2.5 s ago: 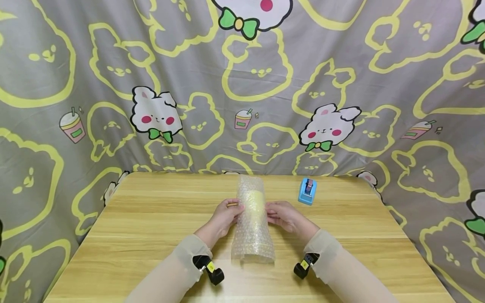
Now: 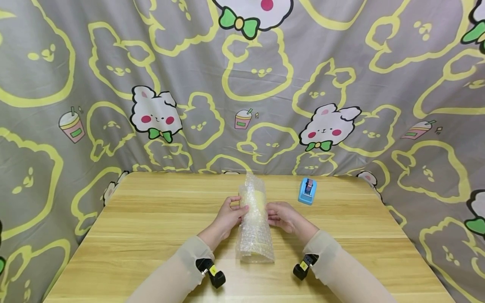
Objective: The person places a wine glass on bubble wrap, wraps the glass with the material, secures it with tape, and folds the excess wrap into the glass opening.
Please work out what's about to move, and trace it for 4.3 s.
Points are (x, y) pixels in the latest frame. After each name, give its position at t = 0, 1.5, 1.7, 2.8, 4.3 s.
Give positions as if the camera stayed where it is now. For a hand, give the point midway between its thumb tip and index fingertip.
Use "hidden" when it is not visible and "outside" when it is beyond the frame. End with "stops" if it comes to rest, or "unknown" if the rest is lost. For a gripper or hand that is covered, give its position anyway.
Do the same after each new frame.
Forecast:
right hand: (265, 211) (263, 209) (262, 210) (262, 208) (280, 202)

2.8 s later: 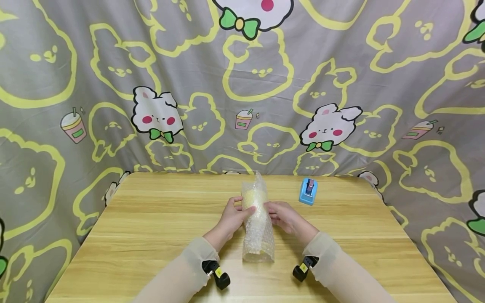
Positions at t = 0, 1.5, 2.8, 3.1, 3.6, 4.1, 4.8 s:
right hand: (263, 208) (281, 202) (313, 193) (315, 193) (312, 193) (311, 191) (311, 196)

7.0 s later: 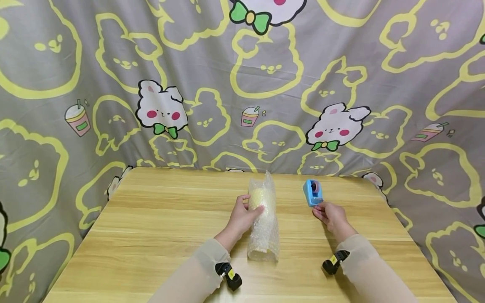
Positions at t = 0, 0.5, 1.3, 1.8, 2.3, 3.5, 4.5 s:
piece of clear tape: (317, 205) (316, 204) (313, 203) (306, 201) (297, 199) (267, 199) (264, 200)
right hand: (319, 206) (317, 207) (316, 203) (309, 199) (299, 196) (268, 197) (264, 200)

